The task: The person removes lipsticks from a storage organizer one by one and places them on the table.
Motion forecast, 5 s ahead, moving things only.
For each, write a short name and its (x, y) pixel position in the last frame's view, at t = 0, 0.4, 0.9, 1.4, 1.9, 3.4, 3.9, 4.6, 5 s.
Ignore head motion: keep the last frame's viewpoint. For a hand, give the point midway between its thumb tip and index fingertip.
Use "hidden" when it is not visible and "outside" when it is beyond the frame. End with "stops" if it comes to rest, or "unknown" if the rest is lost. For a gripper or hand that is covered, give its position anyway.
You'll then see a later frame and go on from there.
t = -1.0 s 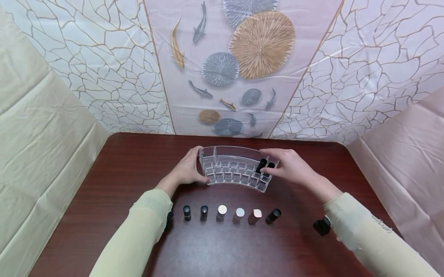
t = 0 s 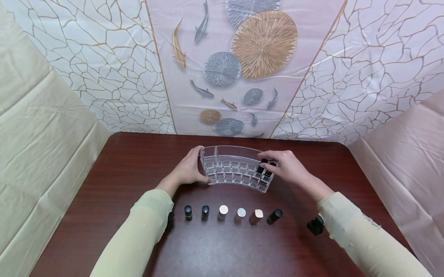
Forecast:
black lipstick tube: (262, 166) (262, 165) (266, 160) (274, 164) (286, 175) (290, 184) (288, 185) (290, 191) (293, 197)
right hand: (264, 160) (264, 159) (269, 153) (276, 159) (289, 168) (293, 178) (292, 179) (294, 185) (298, 191)

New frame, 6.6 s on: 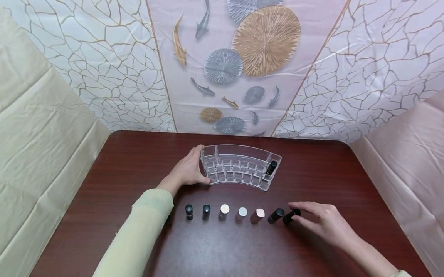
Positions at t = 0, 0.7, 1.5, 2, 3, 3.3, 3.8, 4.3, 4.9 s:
black lipstick tube with thin band: (271, 168) (271, 168) (271, 168) (271, 168) (272, 168) (272, 168) (272, 167) (275, 165) (285, 167)
right hand: (295, 210) (293, 197) (285, 166) (280, 162) (275, 164) (275, 164) (276, 162) (280, 160) (291, 162)

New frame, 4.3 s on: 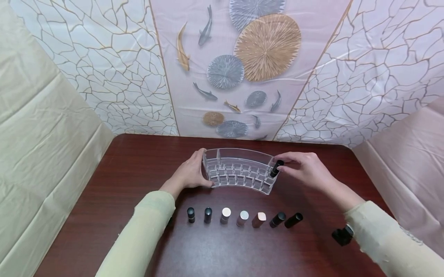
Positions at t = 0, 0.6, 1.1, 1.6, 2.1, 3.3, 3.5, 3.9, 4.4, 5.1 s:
black lipstick tube with thin band: (277, 168) (286, 171) (293, 178) (302, 186) (312, 196) (319, 211) (318, 212) (312, 216) (307, 219) (308, 219)
right hand: (281, 163) (292, 166) (299, 173) (309, 182) (319, 192) (323, 206) (322, 208) (316, 212) (314, 214) (315, 216)

